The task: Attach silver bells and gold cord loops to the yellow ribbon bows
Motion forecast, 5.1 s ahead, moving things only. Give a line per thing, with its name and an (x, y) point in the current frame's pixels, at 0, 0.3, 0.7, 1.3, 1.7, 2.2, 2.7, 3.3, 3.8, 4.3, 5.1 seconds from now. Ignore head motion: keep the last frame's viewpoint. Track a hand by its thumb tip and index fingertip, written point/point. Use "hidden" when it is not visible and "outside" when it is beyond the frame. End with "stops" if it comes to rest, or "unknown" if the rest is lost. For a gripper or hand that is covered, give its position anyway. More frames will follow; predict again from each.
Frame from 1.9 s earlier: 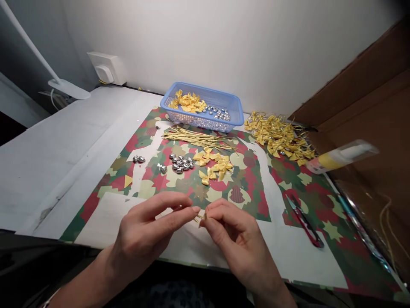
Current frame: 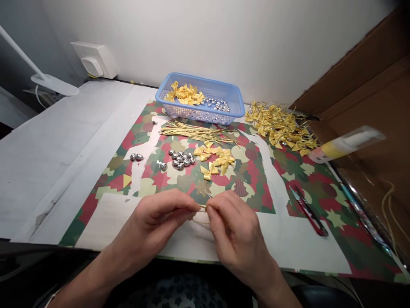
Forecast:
gold cord loop: (201, 210) (199, 216) (200, 219) (197, 218) (201, 219) (201, 220) (208, 224) (223, 235) (227, 234) (217, 238) (219, 235)
yellow ribbon bow: hidden hidden hidden hidden hidden hidden (211, 208) (224, 213) (228, 224) (217, 224) (218, 221)
silver bell: hidden hidden hidden hidden hidden hidden hidden (221, 219) (225, 229) hidden hidden
left hand: (189, 210)/(198, 215) (190, 209)/(198, 217) (191, 211)/(198, 206) (192, 210)/(196, 196) (197, 214)/(204, 213) (193, 208)/(198, 219) (202, 212)/(208, 222) (217, 199)/(219, 204) (213, 207)/(211, 217) (205, 217)/(221, 228) (208, 224)/(213, 235)
right hand: (214, 207)/(208, 220) (210, 209)/(205, 223) (210, 210)/(205, 224) (209, 210)/(203, 221) (212, 209)/(204, 220) (211, 208)/(201, 211) (221, 216)/(212, 221) (239, 224)/(232, 235) (243, 224)/(237, 236) (231, 225)/(222, 236) (230, 224)/(221, 238)

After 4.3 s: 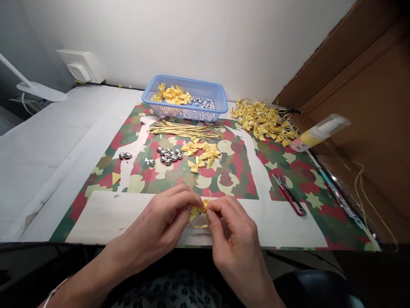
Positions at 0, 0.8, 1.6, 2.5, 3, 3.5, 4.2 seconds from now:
gold cord loop: (199, 222) (201, 218) (195, 222) (194, 223) (193, 224) (188, 215) (188, 214)
yellow ribbon bow: (200, 210) (200, 206) (200, 207) (199, 207) (192, 207) (191, 202) (192, 201)
silver bell: hidden hidden (198, 221) (195, 216) (194, 216) (189, 211) (188, 209)
left hand: (188, 204)/(203, 213) (192, 210)/(195, 218) (190, 210)/(193, 219) (190, 209)/(189, 210) (193, 208)/(191, 209) (187, 201)/(180, 200) (186, 201)/(180, 200)
right hand: (213, 209)/(204, 220) (211, 208)/(203, 221) (211, 211)/(202, 223) (218, 199)/(204, 196) (204, 199)/(197, 191) (211, 219)/(197, 212) (209, 218)/(197, 214)

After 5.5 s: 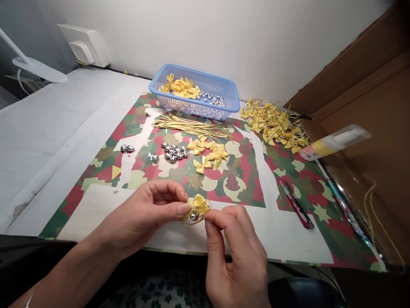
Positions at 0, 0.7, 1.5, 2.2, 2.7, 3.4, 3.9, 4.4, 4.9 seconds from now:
gold cord loop: (193, 218) (187, 219) stops
silver bell: (194, 216) (194, 219) (190, 221) (190, 221) (191, 222) (191, 225) (190, 223) (191, 222) (194, 223)
left hand: (192, 207)/(185, 204) (192, 210)/(186, 204) (193, 211)/(185, 205) (192, 211)/(182, 206) (194, 208)/(190, 206) (196, 212)/(194, 210) (194, 210)/(192, 208) (193, 212)/(192, 210) (193, 213)/(194, 211)
right hand: (215, 224)/(202, 222) (211, 214)/(202, 221) (205, 217)/(194, 225) (202, 220)/(190, 222) (207, 221)/(196, 230) (206, 220)/(194, 230) (205, 220)/(191, 222) (206, 220)/(192, 222) (208, 219)/(196, 226)

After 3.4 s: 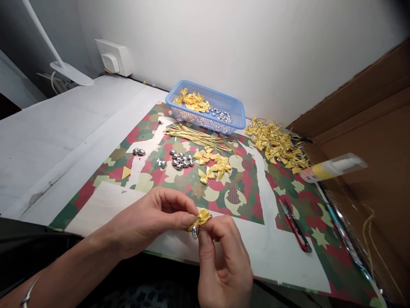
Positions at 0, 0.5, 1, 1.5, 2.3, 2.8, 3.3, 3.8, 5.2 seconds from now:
left hand: (200, 220)/(198, 218) (199, 217)/(197, 215) (197, 219)/(196, 217) (198, 220)/(198, 218) (199, 221)/(199, 218) (200, 223)/(200, 223) (201, 224)/(201, 222) (204, 217)/(202, 215) (191, 213)/(190, 217)
right hand: (209, 229)/(198, 237) (207, 229)/(195, 229) (208, 229)/(196, 229) (210, 228)/(199, 233) (211, 229)/(197, 224) (211, 226)/(201, 237) (210, 226)/(202, 239) (224, 223)/(221, 212) (214, 230)/(214, 236)

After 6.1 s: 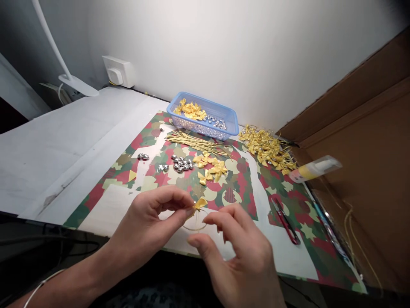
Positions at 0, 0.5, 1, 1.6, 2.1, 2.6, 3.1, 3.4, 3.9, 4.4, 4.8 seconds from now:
gold cord loop: (194, 223) (195, 218) (199, 228) (191, 239) (192, 240) (195, 241) (195, 246) (195, 252) (198, 252) (195, 244) (198, 233)
yellow ribbon bow: (199, 204) (197, 203) (201, 209) (202, 225) (201, 226) (201, 229) (203, 232) (207, 233) (210, 236) (207, 225) (206, 218)
silver bell: hidden hidden hidden hidden hidden (194, 235) (197, 238) (198, 240) (201, 242) (203, 225) (205, 213)
left hand: (192, 207)/(193, 211) (189, 206)/(190, 212) (201, 207)/(195, 210) (199, 222)/(193, 223) (201, 222)/(202, 231) (199, 218)/(200, 222) (202, 223)/(203, 232) (204, 227)/(204, 236) (204, 230)/(202, 242) (200, 223)/(200, 231) (199, 216)/(199, 226)
right hand: (203, 225)/(203, 228) (195, 229)/(187, 230) (215, 214)/(207, 215) (184, 185)/(191, 196) (189, 193)/(192, 203) (211, 197)/(200, 197) (220, 214)/(209, 221) (209, 203)/(204, 204) (207, 186)/(205, 189) (226, 195)/(218, 195) (227, 235)/(211, 225)

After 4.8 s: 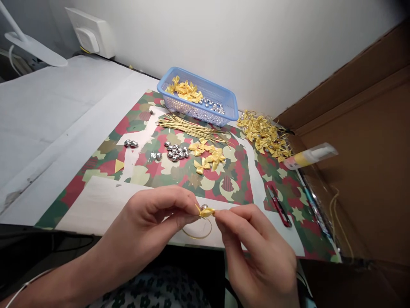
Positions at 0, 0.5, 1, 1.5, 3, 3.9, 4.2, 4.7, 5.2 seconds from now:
gold cord loop: (197, 229) (200, 233) (200, 227) (196, 220) (199, 228) (201, 234) (203, 238) (197, 239) (202, 225)
yellow ribbon bow: (206, 212) (210, 217) (208, 215) (205, 209) (207, 213) (212, 218) (213, 220) (212, 216) (211, 212)
silver bell: (204, 207) (207, 210) (206, 209) (202, 202) (205, 208) (209, 212) (210, 213) (209, 211) (207, 208)
left hand: (198, 211)/(198, 221) (198, 216)/(201, 226) (193, 212)/(202, 224) (189, 208)/(201, 215) (191, 212)/(202, 224) (199, 215)/(203, 230) (202, 215)/(202, 232) (200, 214)/(203, 225) (198, 211)/(203, 222)
right hand: (227, 227)/(211, 220) (231, 229)/(214, 222) (228, 229)/(215, 221) (228, 234)/(215, 230) (224, 223)/(211, 223) (215, 215)/(207, 225) (215, 219)/(210, 233) (218, 219)/(213, 234) (231, 220)/(215, 220)

